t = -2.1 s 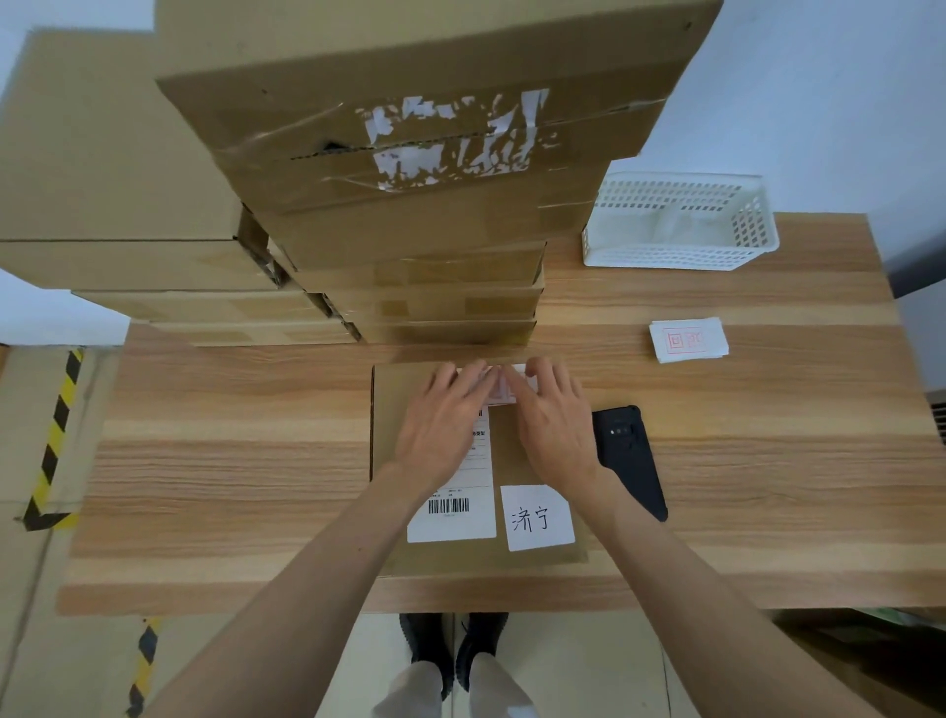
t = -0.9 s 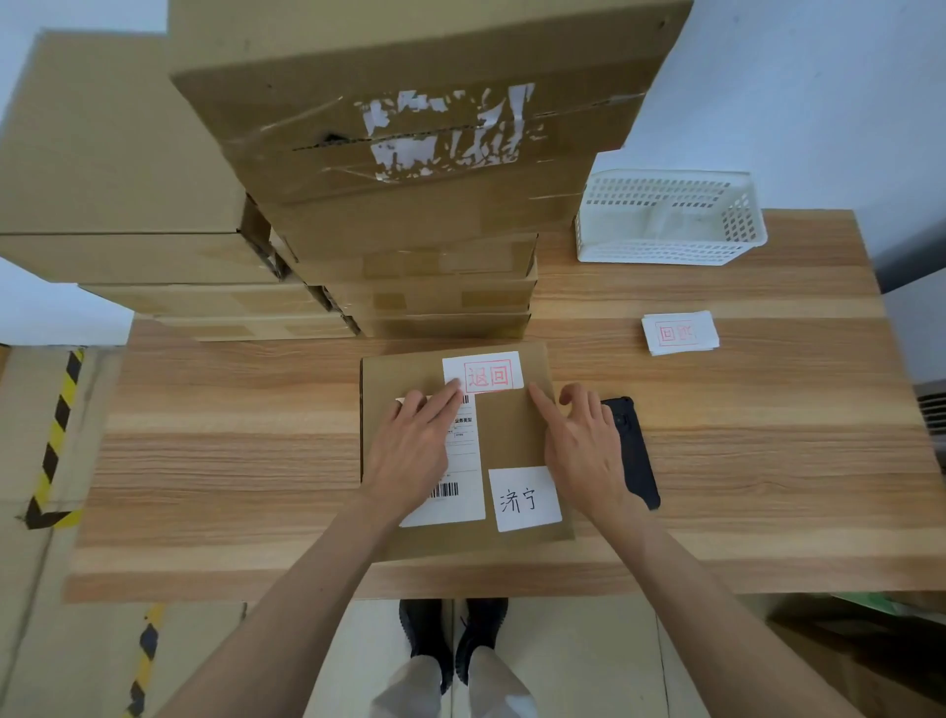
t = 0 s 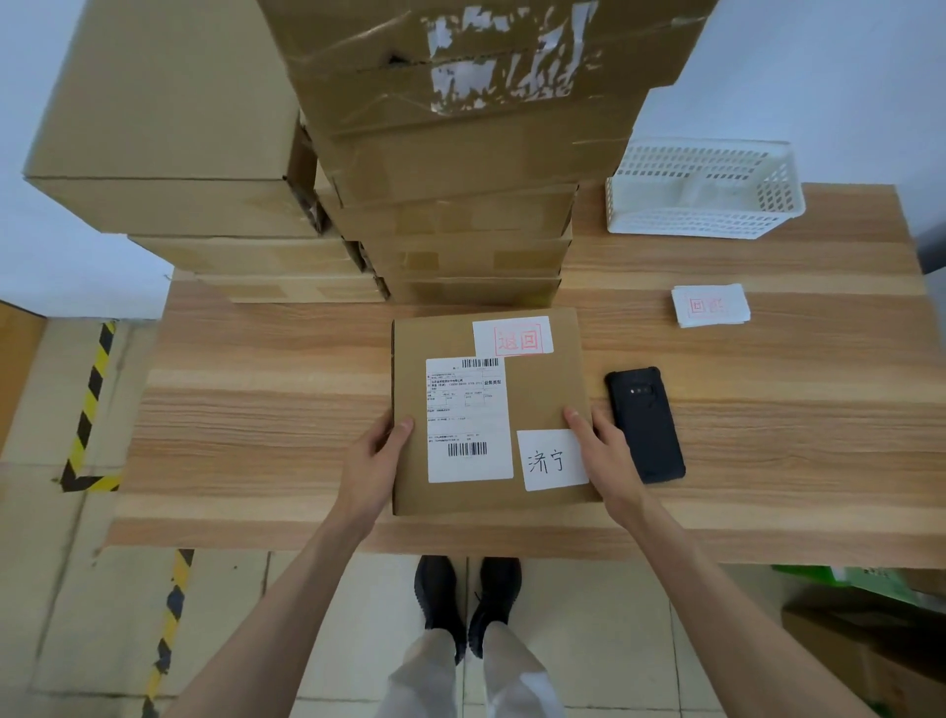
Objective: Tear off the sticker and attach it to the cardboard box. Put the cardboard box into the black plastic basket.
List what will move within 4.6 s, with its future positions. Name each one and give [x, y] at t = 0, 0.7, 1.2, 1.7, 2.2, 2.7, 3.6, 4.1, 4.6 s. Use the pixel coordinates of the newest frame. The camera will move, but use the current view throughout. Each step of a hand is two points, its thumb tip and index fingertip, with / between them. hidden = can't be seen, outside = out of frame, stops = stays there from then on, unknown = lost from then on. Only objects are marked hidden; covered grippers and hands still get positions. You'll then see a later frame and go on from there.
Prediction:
cardboard box with shipping label and handwritten note: [492, 410] [782, 400] hidden hidden hidden outside outside outside outside
left hand: [406, 423]/[414, 411] [594, 354]/[588, 305] unknown
right hand: [569, 411]/[559, 405] [938, 451]/[884, 437] unknown

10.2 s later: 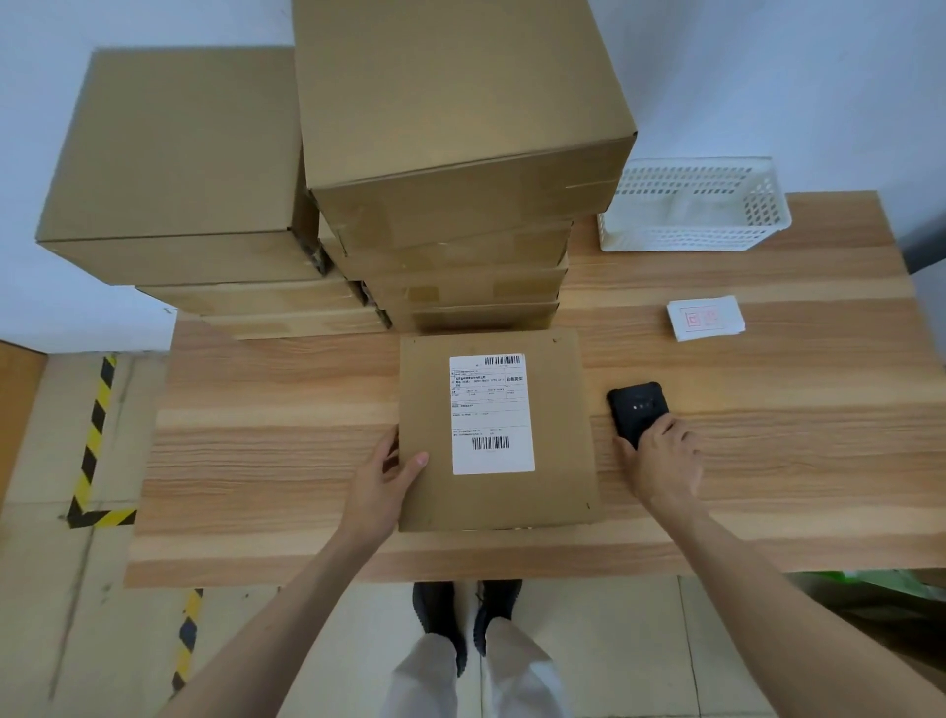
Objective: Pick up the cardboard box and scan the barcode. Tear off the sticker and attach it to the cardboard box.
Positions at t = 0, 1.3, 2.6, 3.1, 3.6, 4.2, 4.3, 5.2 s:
black handheld phone scanner: [645, 425] [568, 449] [634, 418] [634, 430] stops
left hand: [423, 454]/[413, 422] [427, 453]/[415, 421] [425, 452]/[413, 420] [426, 452]/[410, 421] [426, 454]/[412, 420] [478, 410]/[456, 389] [534, 383]/[518, 374] [683, 324]/[669, 330]
right hand: [619, 439]/[676, 426] [549, 420]/[556, 447] [608, 423]/[650, 416] [611, 447]/[656, 425] [564, 446]/[585, 424] [633, 405]/[643, 408] [674, 381]/[679, 386] [730, 322]/[741, 326]

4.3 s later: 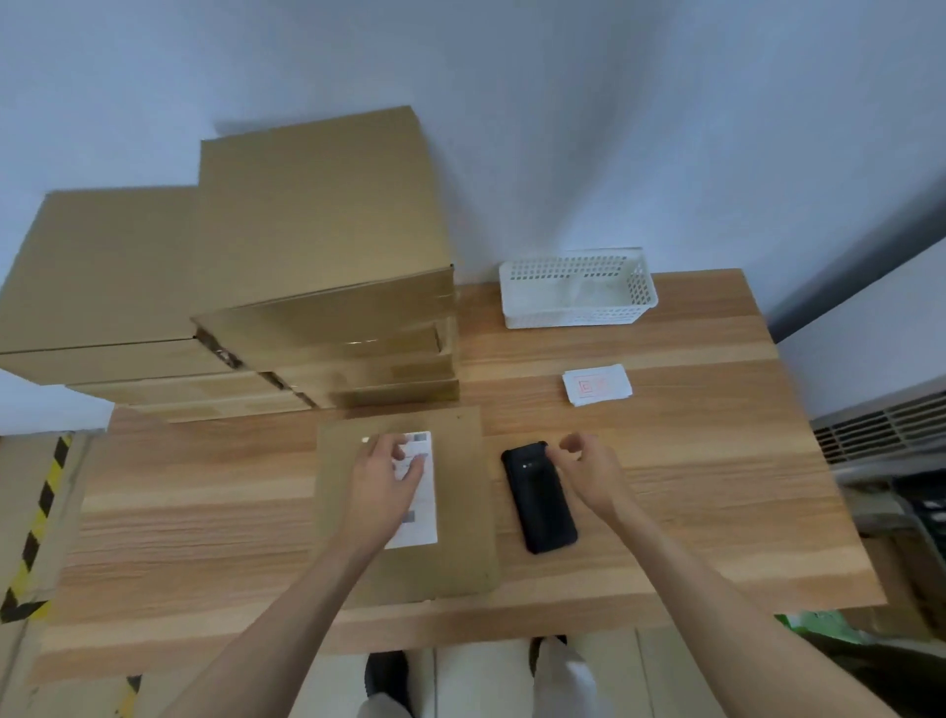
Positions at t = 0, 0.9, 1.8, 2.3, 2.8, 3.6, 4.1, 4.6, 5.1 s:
white sticker with red stamp: hidden [593, 384] [585, 375] [480, 432] [428, 459] [413, 450] [430, 455] [444, 460] [453, 463]
left hand: [419, 455]/[408, 447] [574, 390]/[563, 396] [560, 381]/[562, 381] [442, 444]/[450, 455] [397, 459]/[404, 470] [428, 478]/[431, 495] [435, 486]/[439, 497] [444, 483]/[439, 480] [450, 480]/[457, 472]
right hand: [549, 446]/[559, 449] [616, 386]/[628, 389] [613, 386]/[610, 392] [524, 434]/[523, 439] [459, 488]/[454, 499] [447, 486]/[434, 493] [483, 465]/[471, 474] [478, 472]/[465, 487] [468, 472]/[454, 487]

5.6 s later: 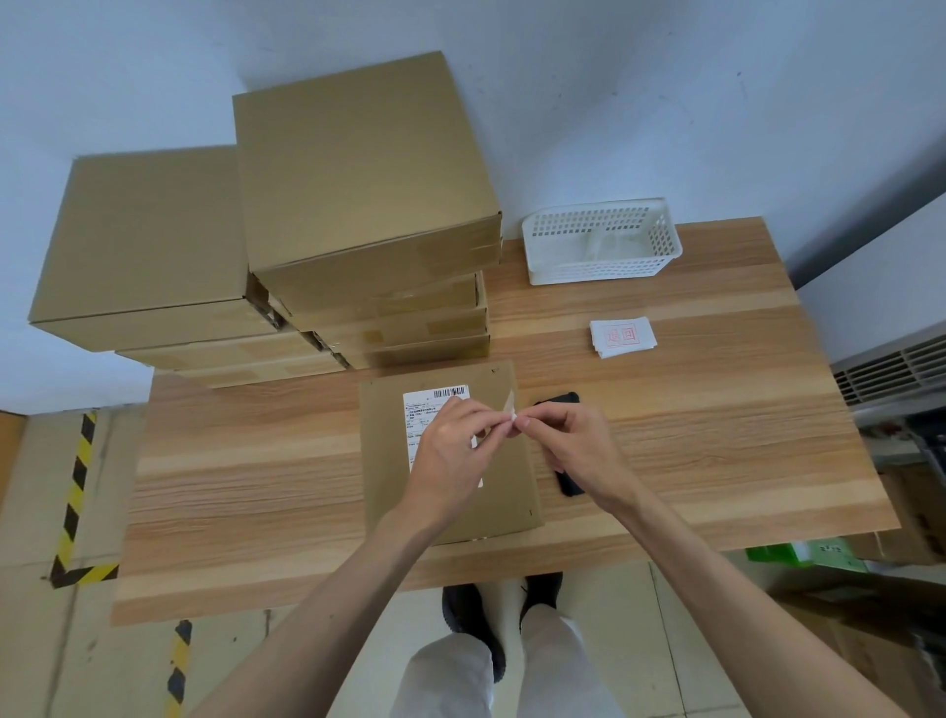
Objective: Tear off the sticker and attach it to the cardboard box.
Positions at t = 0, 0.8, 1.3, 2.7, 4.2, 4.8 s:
white sticker with red stamp: [508, 409] [514, 411] [515, 393] [549, 309] [466, 427] [465, 516]
white sticker backing paper: hidden hidden [532, 395] [607, 238] hidden hidden
left hand: [507, 424]/[513, 420] [507, 427]/[503, 433] [479, 403]/[489, 410] [527, 337]/[531, 329] [432, 442]/[437, 448] [427, 519]/[430, 527]
right hand: [524, 415]/[512, 428] [513, 425]/[507, 437] [551, 401]/[547, 410] [617, 240]/[612, 240] [501, 425]/[494, 433] [498, 515]/[500, 523]

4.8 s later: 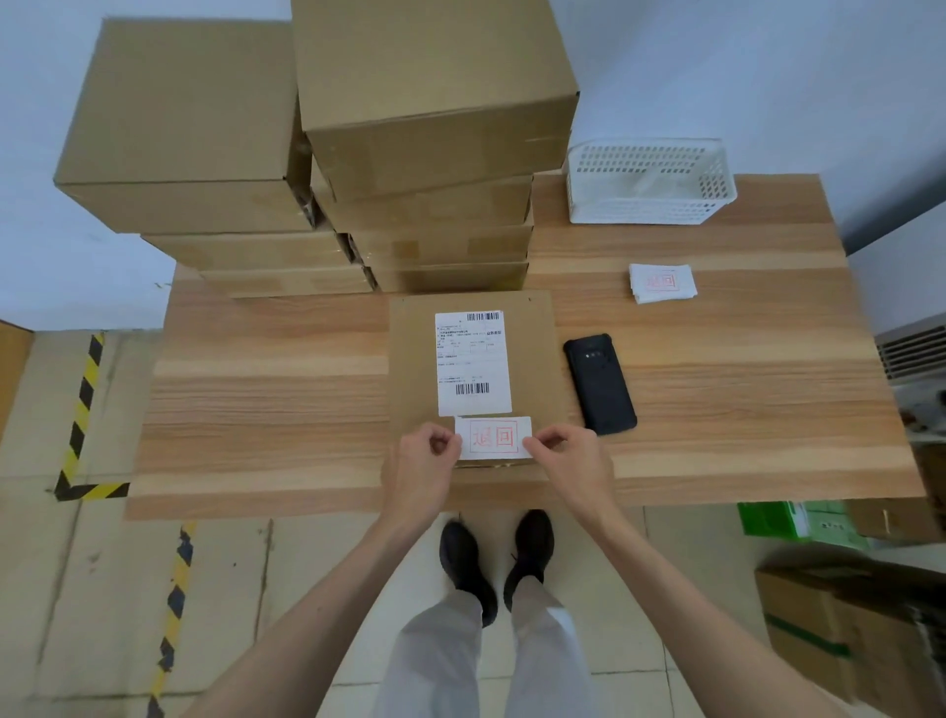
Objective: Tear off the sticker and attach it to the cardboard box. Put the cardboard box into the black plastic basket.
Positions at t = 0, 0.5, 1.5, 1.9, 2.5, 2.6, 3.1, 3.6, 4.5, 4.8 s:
cardboard box with shipping label and torn label residue: [476, 378] [476, 378] [476, 378] [476, 378] [475, 377] [475, 377] [495, 379] [819, 303] hidden hidden
white sticker with red stamp: [494, 437] [491, 435] [491, 434] [491, 436] [490, 436] [491, 436] [512, 445] [794, 422] hidden hidden
left hand: [455, 435]/[457, 443] [454, 436]/[456, 447] [472, 449]/[453, 428] [450, 448]/[439, 421] [410, 393]/[402, 391] [414, 397]/[412, 393] [426, 403]/[424, 389] [689, 329]/[676, 305] unknown
right hand: [528, 437]/[529, 446] [528, 432]/[528, 442] [510, 453]/[524, 433] [528, 440]/[536, 415] [536, 383]/[546, 380] [536, 386]/[542, 381] [565, 397]/[563, 390] [944, 375]/[920, 357] unknown

